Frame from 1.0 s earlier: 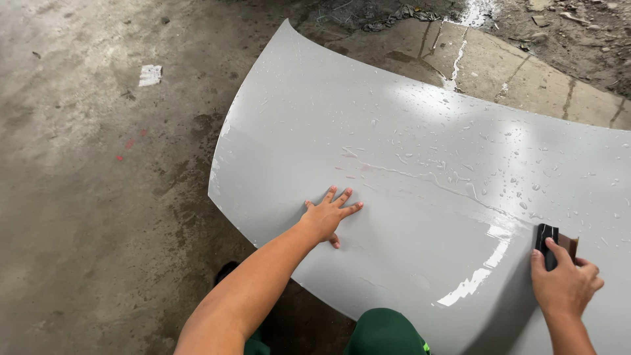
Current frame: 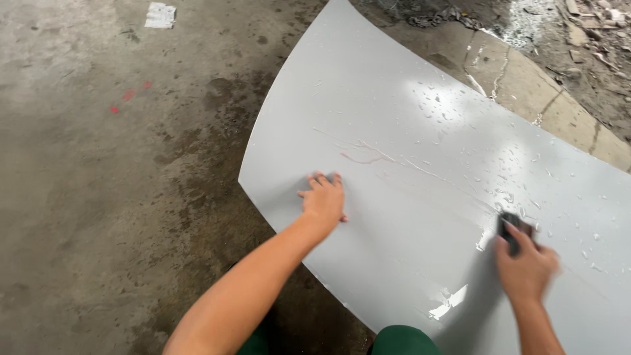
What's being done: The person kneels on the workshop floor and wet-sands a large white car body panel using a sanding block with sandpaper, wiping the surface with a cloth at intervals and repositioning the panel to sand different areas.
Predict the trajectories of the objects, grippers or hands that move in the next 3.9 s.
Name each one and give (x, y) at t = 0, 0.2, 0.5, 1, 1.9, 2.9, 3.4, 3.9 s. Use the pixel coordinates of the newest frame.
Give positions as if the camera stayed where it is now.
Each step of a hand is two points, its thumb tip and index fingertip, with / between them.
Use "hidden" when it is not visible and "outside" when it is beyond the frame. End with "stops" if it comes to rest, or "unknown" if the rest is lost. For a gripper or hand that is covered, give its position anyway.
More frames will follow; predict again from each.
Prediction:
black sanding block with brown sandpaper: (516, 232) (533, 246) (406, 168) (447, 215) (318, 129) (273, 107) (405, 204) (269, 112)
left hand: (344, 225)/(336, 175) (342, 223)/(331, 172) (346, 230)/(337, 176) (341, 227)/(334, 188) (341, 221)/(333, 189) (288, 191)/(251, 169) (291, 190)/(267, 164) (289, 193)/(267, 166)
right hand: (498, 239)/(511, 228) (511, 253)/(524, 246) (395, 182)/(399, 166) (444, 236)/(442, 218) (322, 145)/(314, 131) (278, 122)/(269, 110) (405, 221)/(397, 205) (267, 118)/(266, 109)

